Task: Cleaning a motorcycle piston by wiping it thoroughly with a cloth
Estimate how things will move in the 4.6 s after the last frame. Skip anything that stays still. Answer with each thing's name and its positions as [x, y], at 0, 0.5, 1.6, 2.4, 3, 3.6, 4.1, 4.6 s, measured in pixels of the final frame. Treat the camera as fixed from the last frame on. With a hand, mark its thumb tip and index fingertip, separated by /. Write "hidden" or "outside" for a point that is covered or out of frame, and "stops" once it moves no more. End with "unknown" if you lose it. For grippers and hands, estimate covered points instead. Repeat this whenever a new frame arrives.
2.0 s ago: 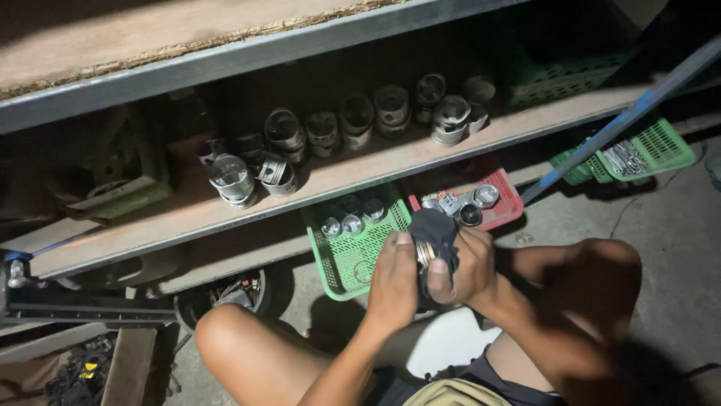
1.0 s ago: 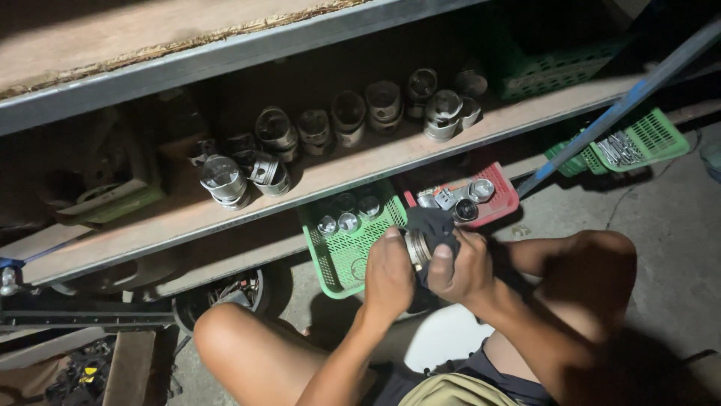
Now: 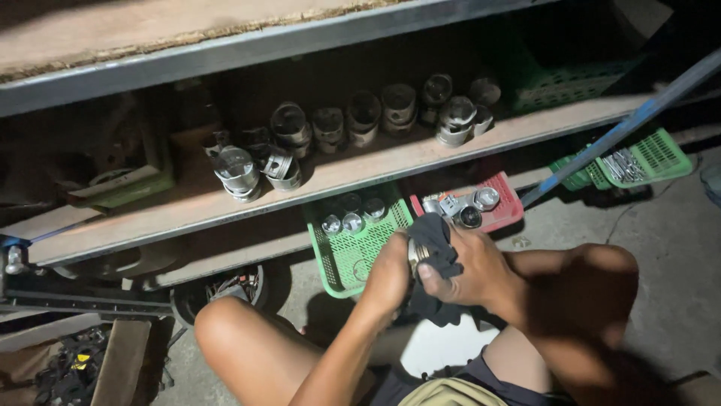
dark cloth: [435, 265] [439, 265] [439, 272] [411, 248] [416, 275] [421, 283] [428, 295] [411, 272]
left hand: [410, 223]/[426, 241] [418, 246]/[412, 252] [415, 237]/[418, 224] [399, 230]/[409, 233] [410, 238]/[405, 246] [407, 231]/[411, 235] [416, 245]/[420, 226] [407, 223]/[409, 237]
right hand: [416, 273]/[426, 237] [422, 255]/[428, 247] [415, 271]/[438, 252] [410, 243]/[394, 204] [411, 241]/[412, 222] [424, 223]/[415, 238] [414, 223]/[414, 242] [404, 253]/[424, 219]

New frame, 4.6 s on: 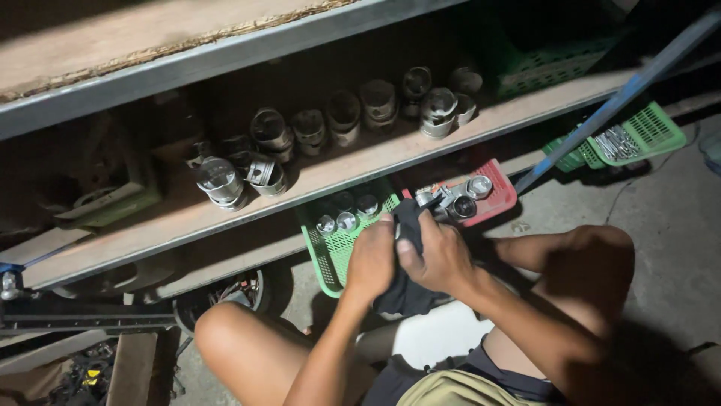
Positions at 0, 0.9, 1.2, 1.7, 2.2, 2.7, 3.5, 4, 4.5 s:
metal motorcycle piston: hidden [344, 213] [329, 213] [370, 223] [365, 227] [370, 236] [346, 209] [343, 204] [358, 220]
dark cloth: [406, 265] [403, 242] [393, 234] [406, 236] [408, 236] [406, 248] [450, 206] [460, 165] [395, 227]
left hand: [395, 217]/[400, 230] [313, 197]/[341, 205] [294, 198]/[333, 210] [349, 195]/[377, 217] [342, 202]/[382, 204] [348, 204]/[376, 231] [323, 199]/[349, 207] [321, 199]/[342, 194] [345, 207]/[368, 201]
right hand: [396, 247]/[415, 211] [423, 176]/[427, 197] [399, 178]/[393, 180] [414, 180]/[411, 196] [419, 191]/[410, 186] [391, 226]/[407, 234] [519, 133]/[502, 130] [551, 124]/[521, 95] [405, 257]/[397, 236]

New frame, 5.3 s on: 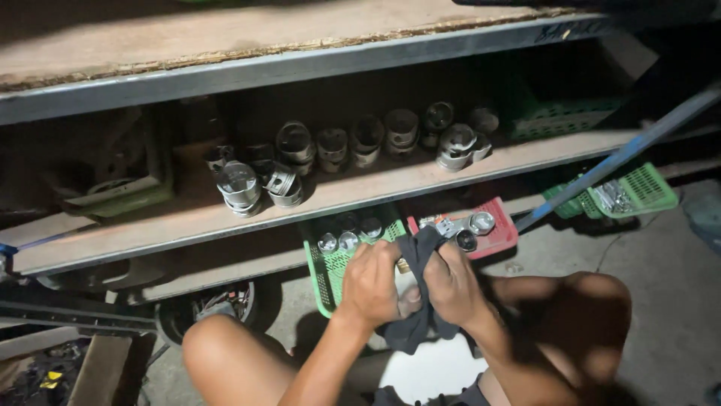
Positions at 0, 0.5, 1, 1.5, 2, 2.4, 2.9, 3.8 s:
metal motorcycle piston: [404, 274] [405, 266] [405, 257] [408, 237] [421, 254] [430, 267] [434, 263] [423, 249]
dark cloth: [421, 288] [417, 265] [438, 262] [452, 283] [449, 298] [447, 307] [453, 304] [439, 293]
left hand: [420, 281]/[402, 248] [384, 253]/[402, 255] [388, 256]/[404, 233] [417, 264]/[396, 217] [412, 263]/[411, 231] [437, 285]/[431, 235] [427, 272]/[417, 242] [429, 266]/[415, 235]
right hand: [425, 257]/[420, 267] [409, 268]/[416, 246] [448, 259]/[442, 248] [496, 303]/[560, 284] unknown

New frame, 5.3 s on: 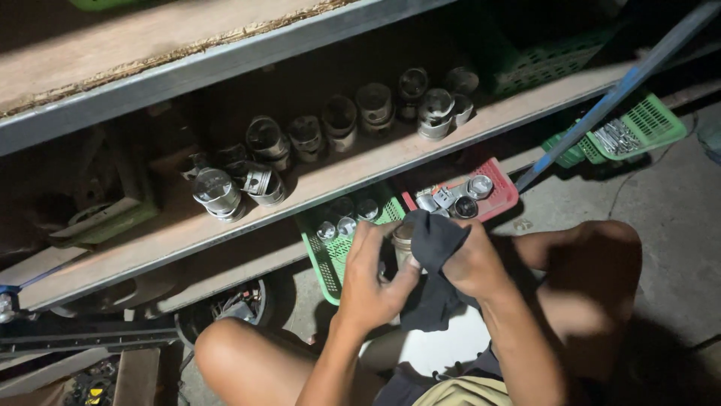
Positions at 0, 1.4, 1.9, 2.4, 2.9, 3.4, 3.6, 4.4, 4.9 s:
metal motorcycle piston: [406, 240] [369, 235] [376, 239] [381, 236] [403, 237] [409, 263] [407, 262] [417, 259] [416, 259]
dark cloth: [431, 271] [423, 267] [414, 284] [416, 282] [432, 275] [439, 256] [442, 260] [455, 265] [455, 266]
left hand: [418, 260]/[403, 224] [334, 222]/[373, 202] [357, 240]/[385, 210] [368, 244]/[384, 208] [401, 265]/[385, 206] [429, 287]/[390, 244] [419, 289]/[396, 251] [416, 284]/[403, 249] [408, 288]/[403, 250]
right hand: [411, 251]/[424, 252] [396, 245]/[383, 234] [389, 251]/[380, 247] [394, 249]/[385, 252] [418, 248]/[418, 247] [409, 259]/[410, 255] [407, 259]/[408, 254] [404, 256]/[407, 245] [399, 262]/[401, 248]

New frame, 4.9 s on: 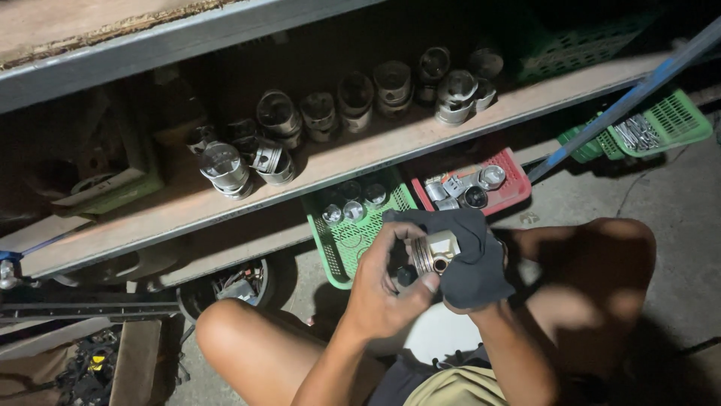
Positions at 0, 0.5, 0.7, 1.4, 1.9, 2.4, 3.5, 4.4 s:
metal motorcycle piston: [435, 253] [434, 256] [435, 258] [429, 246] [403, 246] [426, 241] [378, 240] [386, 258]
dark cloth: [473, 262] [476, 261] [477, 262] [458, 252] [462, 242] [460, 233] [458, 255] [410, 266]
left hand: [428, 283]/[424, 243] [437, 293]/[419, 235] [442, 295]/[418, 237] [447, 277]/[416, 215] [426, 287]/[404, 216] [454, 275]/[413, 223] [404, 278]/[374, 211] [359, 234]/[381, 237]
right hand: [414, 255]/[418, 240] [413, 257]/[416, 239] [413, 257]/[416, 238] [399, 253]/[403, 228] [422, 262]/[423, 232] [449, 246]/[452, 224] [478, 242]/[463, 232] [417, 301]/[415, 287]

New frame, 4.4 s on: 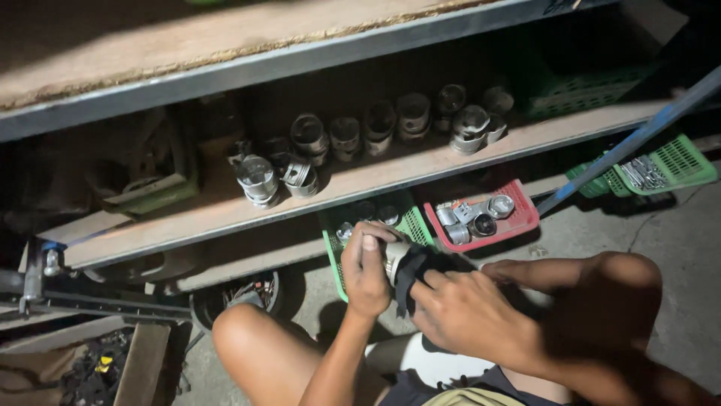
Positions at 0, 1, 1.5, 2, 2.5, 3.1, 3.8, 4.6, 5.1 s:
metal motorcycle piston: [395, 262] [371, 257] [385, 257] [397, 250] [388, 253] [373, 251] [377, 242] [402, 245] [397, 243]
dark cloth: [417, 273] [448, 315] [405, 283] [408, 268] [406, 295] [442, 316] [429, 305] [436, 326] [427, 280]
left hand: [372, 238]/[392, 242] [315, 257]/[364, 212] [362, 238]/[375, 224] [382, 228]/[388, 222] [375, 227]/[380, 224] [347, 220]/[368, 216] [341, 224]/[377, 212] [412, 263]/[397, 221] [405, 261]/[394, 217]
right hand: [422, 306]/[421, 292] [458, 341]/[446, 305] [404, 307]/[405, 311] [414, 287]/[417, 278] [403, 291]/[408, 295] [452, 283]/[434, 286] [429, 306]/[413, 298] [425, 301]/[398, 283] [426, 297]/[434, 290]

